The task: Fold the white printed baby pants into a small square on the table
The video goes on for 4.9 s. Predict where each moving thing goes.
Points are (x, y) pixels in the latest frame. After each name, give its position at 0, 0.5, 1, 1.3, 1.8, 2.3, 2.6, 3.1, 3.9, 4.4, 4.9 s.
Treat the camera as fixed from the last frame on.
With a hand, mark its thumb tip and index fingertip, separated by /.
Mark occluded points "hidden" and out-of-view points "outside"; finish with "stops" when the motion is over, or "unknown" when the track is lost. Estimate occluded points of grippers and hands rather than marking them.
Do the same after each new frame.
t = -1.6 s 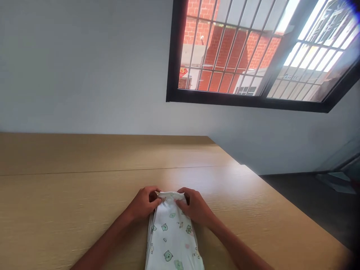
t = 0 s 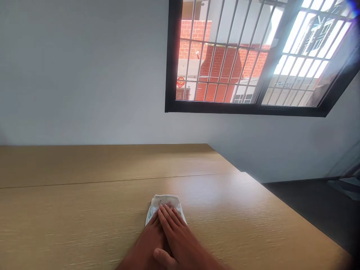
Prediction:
white printed baby pants: (166, 221) (156, 223) (155, 223) (156, 220) (155, 219) (165, 223) (168, 230) (166, 236) (169, 231) (140, 185) (139, 182)
left hand: (179, 242)/(182, 216) (154, 226)/(151, 200) (149, 224)/(147, 200) (157, 242)/(162, 214) (147, 250)/(165, 245) (149, 244)/(154, 228) (153, 217)/(156, 216) (156, 224)/(156, 225) unknown
right hand: (156, 254)/(159, 209) (183, 212)/(188, 193) (188, 203)/(193, 186) (169, 254)/(161, 215) (166, 245)/(166, 244) (179, 219)/(180, 226) (179, 203)/(179, 211) (178, 211)/(179, 215) (150, 248)/(141, 235) (198, 187)/(203, 177) (191, 193)/(195, 183)

